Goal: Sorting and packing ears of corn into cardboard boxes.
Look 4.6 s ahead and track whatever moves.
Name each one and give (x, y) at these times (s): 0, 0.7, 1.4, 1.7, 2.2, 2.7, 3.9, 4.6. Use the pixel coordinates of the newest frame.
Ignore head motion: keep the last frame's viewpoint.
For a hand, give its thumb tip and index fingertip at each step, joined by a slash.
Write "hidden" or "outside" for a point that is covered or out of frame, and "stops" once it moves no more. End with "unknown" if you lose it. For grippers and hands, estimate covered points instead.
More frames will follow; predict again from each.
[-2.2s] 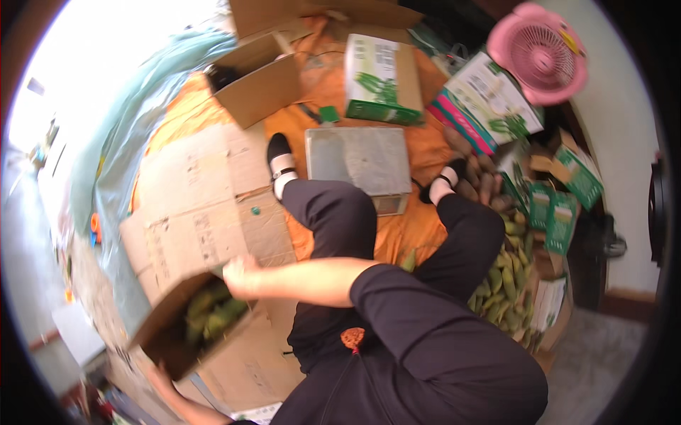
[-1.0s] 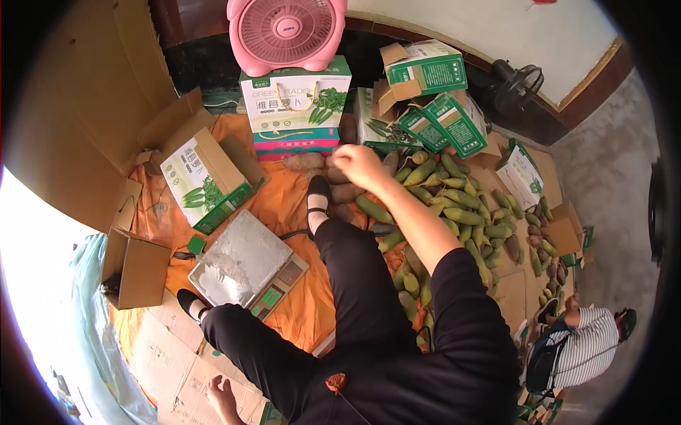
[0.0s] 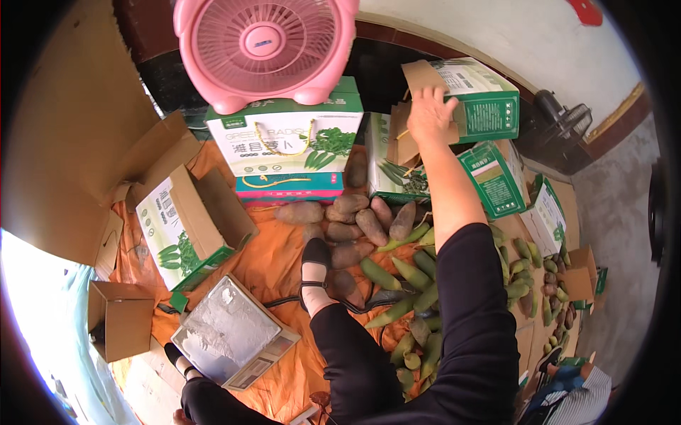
green and white carton with yellow rope handles: (468, 101) (438, 141) (413, 318) (231, 403) (210, 378) (215, 378) (215, 385) (215, 385)
green and white printed carton: (495, 178) (495, 178) (495, 178) (495, 178) (495, 178) (494, 171) (126, 245) (169, 237)
left hand: (188, 410)/(190, 412) (184, 410)/(185, 413) outside/(247, 412) (238, 413)/(235, 396) (211, 424)/(213, 413) (214, 424)/(217, 416) (168, 392)/(108, 339) (162, 299)/(143, 282)
right hand: (417, 107)/(418, 93) (509, 89)/(506, 86) (624, 183)/(622, 168) (267, 341)/(226, 356) (416, 180)/(413, 171) (485, 165)/(483, 166) unknown

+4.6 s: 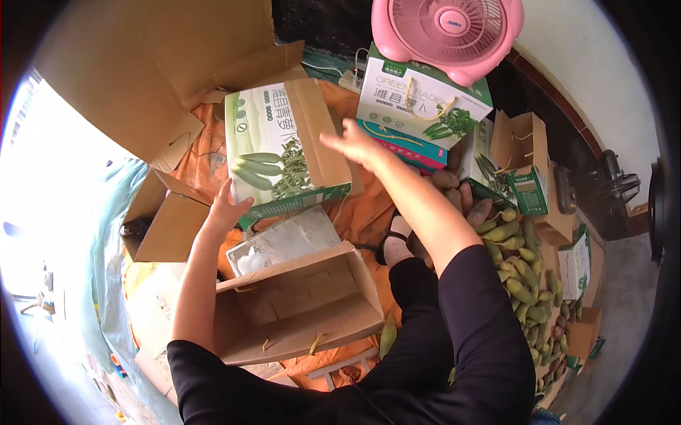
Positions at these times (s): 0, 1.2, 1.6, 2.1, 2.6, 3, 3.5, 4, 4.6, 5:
green and white printed carton: (285, 143) (265, 130) stops
green and white printed carton with open flaps: (521, 165) (528, 164) (530, 174) (522, 278) (509, 298) (490, 292) (491, 308) (536, 202) (508, 151) (508, 154)
left hand: (252, 202)/(230, 180) (210, 248)/(209, 226) (274, 245)/(281, 220) (496, 288)/(522, 251) (497, 280)/(502, 269) (503, 170)/(479, 140) (483, 193)/(473, 193) (340, 270)/(347, 258) (259, 316)/(261, 305) (247, 329)/(251, 321)
right hand: (319, 136)/(343, 124) (520, 175)/(526, 181) (533, 207)/(531, 207) (525, 287)/(523, 277) (565, 251)/(560, 242) (583, 228)/(569, 216) (548, 302)/(544, 301) (560, 270)/(553, 265) (494, 199)/(496, 196) (480, 176)/(489, 169)

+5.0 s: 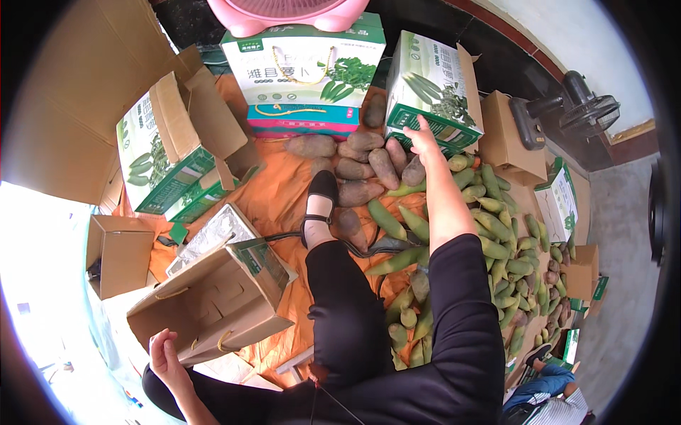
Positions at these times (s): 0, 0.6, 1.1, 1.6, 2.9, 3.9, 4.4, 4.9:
green and white carton with yellow rope handles: (211, 302) (211, 302) (202, 289) (204, 277) (200, 277) (192, 282) (200, 273) (199, 274)
green and white printed carton with open flaps: (434, 93) (418, 182) stops
long green vegetable: hidden hidden hidden hidden (396, 224) (212, 276) stops
left hand: (167, 341)/(169, 333) (190, 351)/(170, 330) (204, 341)/(199, 331) (202, 330)/(194, 321) (203, 329)/(201, 324) (200, 331)/(193, 319) (199, 331)/(194, 319) (204, 332)/(198, 324)
right hand: (402, 126)/(417, 115) (309, 242)/(310, 227) (255, 243)/(253, 228) (348, 245)/(344, 226) (441, 278)/(418, 276) (196, 308)/(192, 290) (400, 298)/(406, 291) (398, 324)/(406, 306)

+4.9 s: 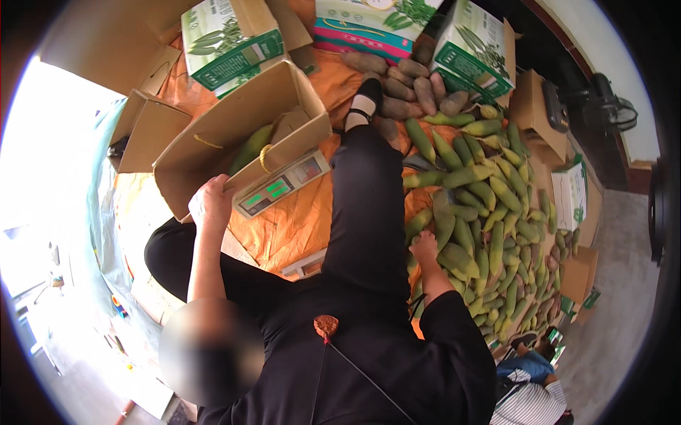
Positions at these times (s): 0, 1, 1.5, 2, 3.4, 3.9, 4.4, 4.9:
long green vegetable: hidden (323, 69) (299, 103) (282, 128) stops
long green vegetable: hidden hidden hidden (444, 202) (414, 128) (210, 138) (213, 151) (216, 164)
right hand: (411, 248)/(422, 232) (337, 80)/(353, 39) (302, 114)/(305, 93) (443, 215)/(451, 209) (408, 149)/(421, 122) (235, 142)/(217, 118) (191, 177)/(185, 145) (422, 152)/(425, 146)

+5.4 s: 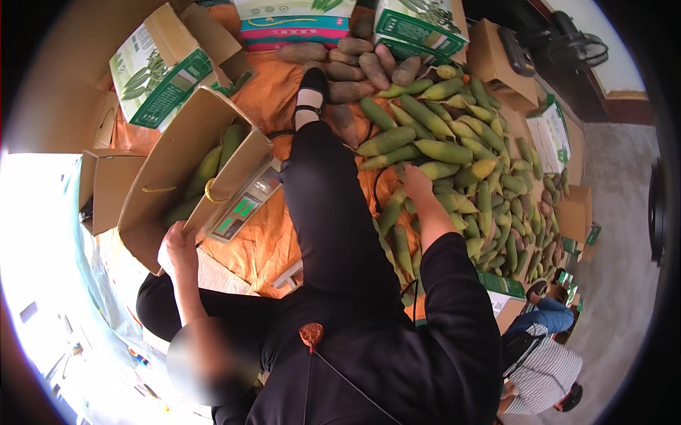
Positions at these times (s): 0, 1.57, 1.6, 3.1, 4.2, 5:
green and white carton with yellow rope handles: (194, 176) (188, 180) (188, 181) (198, 175) (194, 174) (183, 188)
long yellow-green vegetable: hidden (248, 107) (241, 115) hidden (226, 175) (226, 175)
long green vegetable: hidden hidden hidden (439, 203) (444, 167) (180, 167)
left hand: (190, 232)/(185, 226) (201, 227)/(199, 223) (201, 226)/(199, 223) (191, 229)/(186, 223) (203, 227)/(199, 223) (199, 229)/(201, 228)
right hand: (409, 185)/(408, 170) (231, 49)/(217, 60) (206, 67)/(196, 78) (441, 206)/(445, 202) (435, 177)/(452, 163) (182, 182)/(145, 172)

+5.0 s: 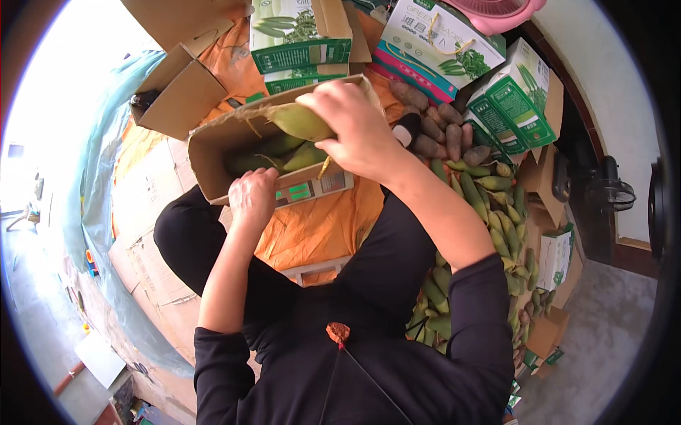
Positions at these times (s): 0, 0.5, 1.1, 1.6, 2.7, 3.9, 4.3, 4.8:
green and white carton with yellow rope handles: (279, 140) (287, 139) (293, 138) (289, 137) (290, 146) (288, 152) (292, 148) (296, 143)
long green vegetable: (301, 121) (322, 131) stops
long green vegetable: hidden hidden hidden (404, 238) (443, 119) (279, 147) stops
left hand: (270, 184)/(272, 185) (273, 182)/(270, 178) (264, 182)/(262, 169) (263, 182)/(259, 171) (262, 189)/(258, 164) (254, 193)/(248, 169) unknown
right hand: (322, 135)/(306, 102) (361, 123)/(364, 96) (400, 256)/(402, 250) (403, 255)/(417, 248) (449, 155)/(464, 121) (444, 209)/(446, 202) (419, 261)/(415, 262) (405, 264)/(406, 262)

